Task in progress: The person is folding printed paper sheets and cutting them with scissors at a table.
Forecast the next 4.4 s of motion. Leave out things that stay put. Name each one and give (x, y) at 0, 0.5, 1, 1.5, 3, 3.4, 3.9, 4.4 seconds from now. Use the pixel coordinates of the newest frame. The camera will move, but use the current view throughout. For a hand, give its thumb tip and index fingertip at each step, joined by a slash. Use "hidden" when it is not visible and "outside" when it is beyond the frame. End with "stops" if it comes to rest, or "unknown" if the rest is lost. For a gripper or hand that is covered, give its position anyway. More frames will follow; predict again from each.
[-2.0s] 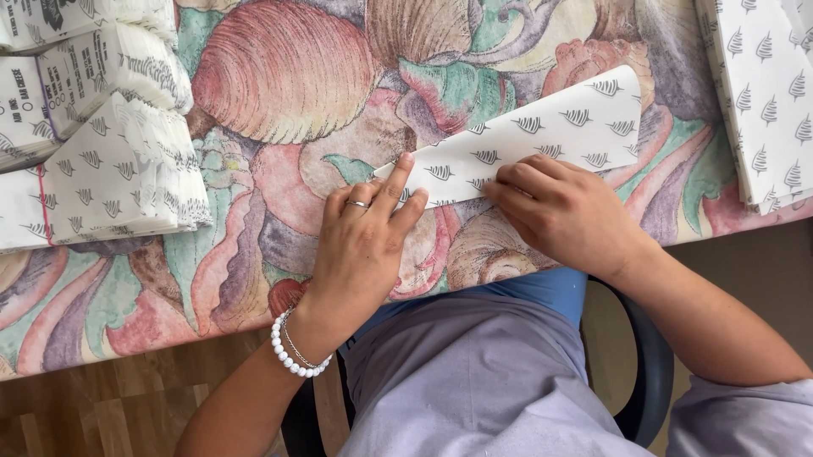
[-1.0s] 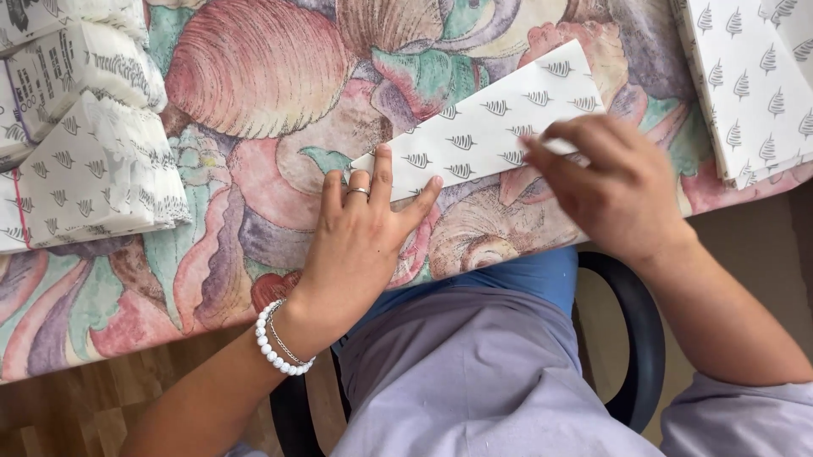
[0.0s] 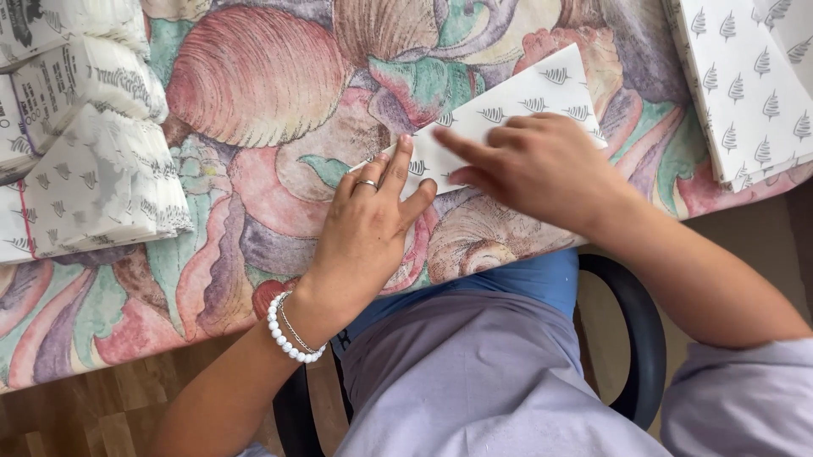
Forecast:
folded fern-print paper sleeve: (489, 123) (494, 130) (498, 136) (466, 152) outside stops
left hand: (406, 200)/(431, 178) (402, 203)/(422, 183) (399, 191)/(416, 173) (424, 164)/(408, 166) outside outside outside outside
right hand: (459, 181)/(439, 132) (575, 53)/(598, 71) (543, 168)/(525, 174) (468, 151)/(478, 118) outside outside outside outside

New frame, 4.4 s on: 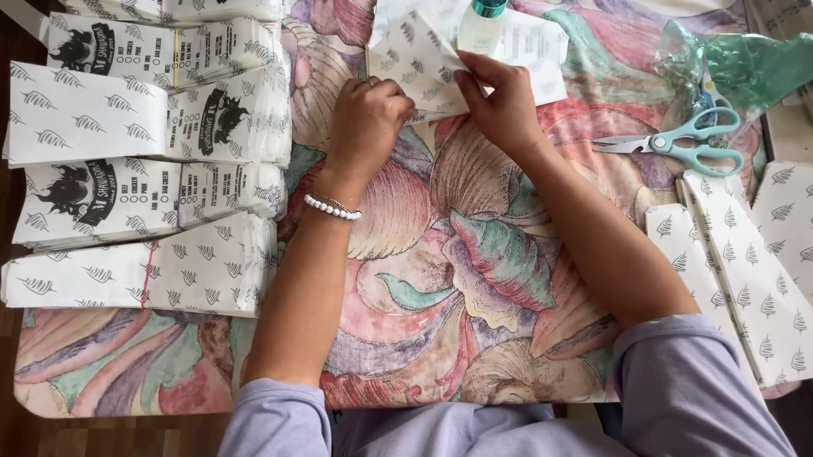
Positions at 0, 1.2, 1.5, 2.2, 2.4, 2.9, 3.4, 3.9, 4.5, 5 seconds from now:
bunch of unfolded printed paper sheets: (438, 61) (430, 111) (404, 142) (441, 272) (445, 320) (464, 341) (473, 354) (484, 378) (514, 409) (483, 349)
small bottle with green cap: (481, 25) (478, 35) (483, 26) (476, 77) (476, 77) hidden hidden hidden hidden hidden
left hand: (416, 113)/(410, 111) (387, 82)/(369, 94) (350, 105)/(342, 116) (353, 240)/(354, 225) (345, 257)/(339, 239) (363, 297)/(359, 269) (351, 298)/(352, 284) (374, 313)/(359, 324) (434, 318)/(439, 292) (366, 392)/(337, 343)
right hand: (457, 77)/(453, 56) (455, 54)/(503, 5) (466, 30)/outside (517, 230)/(564, 165) (538, 233)/(594, 176) (555, 275)/(626, 224) (552, 294)/(603, 245) (568, 300)/(619, 246) (556, 324)/(620, 268) (522, 272)/(532, 235)

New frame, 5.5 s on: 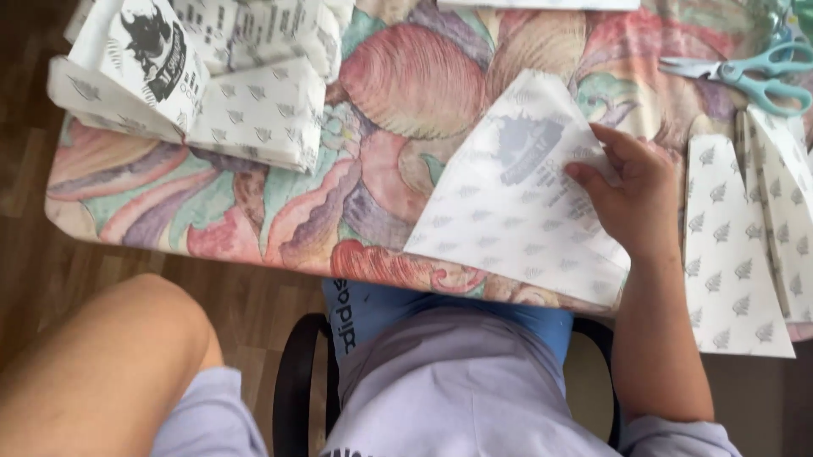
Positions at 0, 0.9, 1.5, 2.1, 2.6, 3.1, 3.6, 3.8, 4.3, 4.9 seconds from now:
bunch of unfolded printed paper sheets: (527, 197) (539, 214) (515, 235) (502, 230) (491, 230) (500, 225) (506, 223) stops
light blue scissors: (736, 72) (736, 72) (736, 72) (730, 81) (730, 81) (699, 142) (613, 161) (611, 162) (609, 167) (606, 172)
left hand: (399, 136)/(370, 95) (509, 168)/(501, 108) (528, 129)/(549, 90) (549, 176)/(543, 114) (536, 154)/(530, 118) (549, 134)/(535, 121) (555, 121)/(540, 117) (555, 121)/(542, 119) (561, 146)/(538, 129) (563, 158)/(538, 135)
right hand: (565, 168)/(589, 135) (591, 187)/(599, 183) (601, 167)/(618, 162) (799, 92)/(771, 77) (767, 110)/(755, 70) (691, 197)/(710, 120) (623, 196)/(623, 145) (620, 195)/(621, 148) (622, 196)/(620, 150) (629, 197)/(620, 155)

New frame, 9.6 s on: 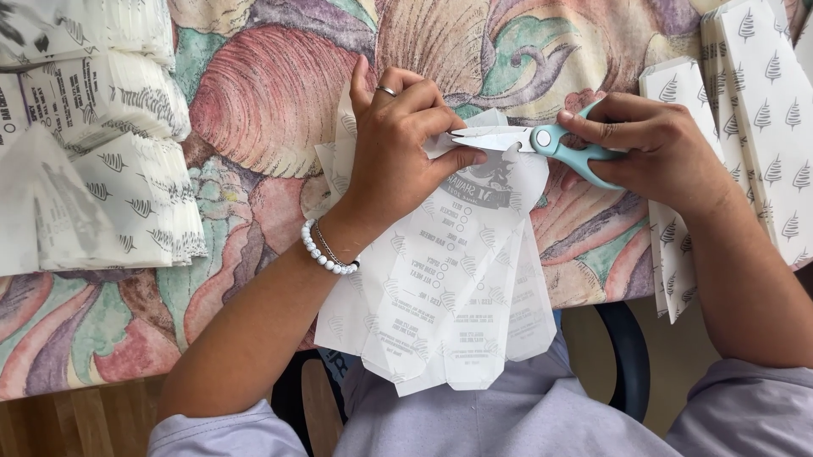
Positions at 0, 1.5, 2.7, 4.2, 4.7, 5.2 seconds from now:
bunch of unfolded printed paper sheets: (440, 254) (442, 265) (430, 66) (392, 48) (401, 56) (407, 44)
light blue scissors: (546, 140) outside outside stops
left hand: (493, 158)/(464, 130) (457, 183)/(437, 129) (310, 58)/(290, 23) (276, 70)/(262, 34) (261, 69)/(214, 40) (257, 73)/(250, 61)
right hand: (576, 155)/(560, 125) (623, 22)/(645, 7) (530, 30)/outside (508, 51)/outside (504, 48)/outside (500, 43)/outside

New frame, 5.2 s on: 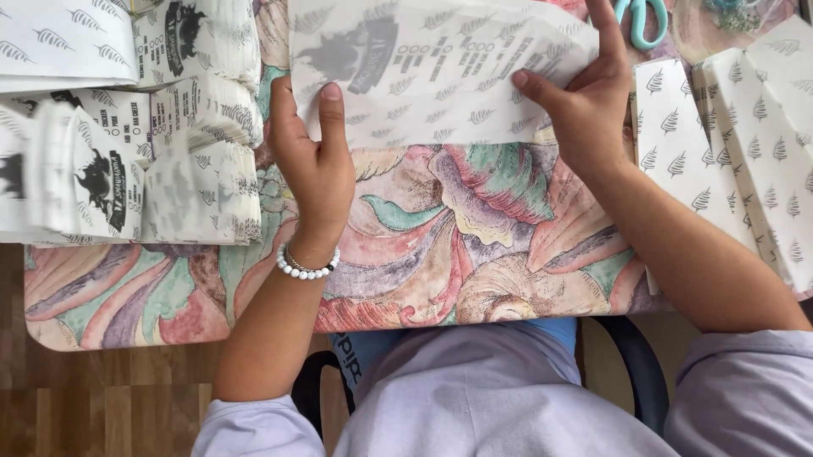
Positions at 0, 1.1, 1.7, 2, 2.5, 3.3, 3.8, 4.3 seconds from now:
bunch of unfolded printed paper sheets: (438, 74) (440, 62) (433, 63) (445, 61) (444, 63) (464, 115) (476, 134) (498, 204)
left hand: (329, 86)/(324, 80) (340, 92)/(327, 74) (326, 54)/(304, 98) (336, 73)/(332, 72) (341, 81)/(332, 87) (340, 84)/(339, 76) (354, 93)/(356, 87) (411, 209)/(403, 188)
right hand: (514, 78)/outside (517, 78)/(532, 51) (518, 78)/(522, 58) (511, 84)/(518, 63) (515, 83)/(522, 60) (480, 23)/(491, 0) (498, 49)/(499, 25) (501, 100)/(498, 102)

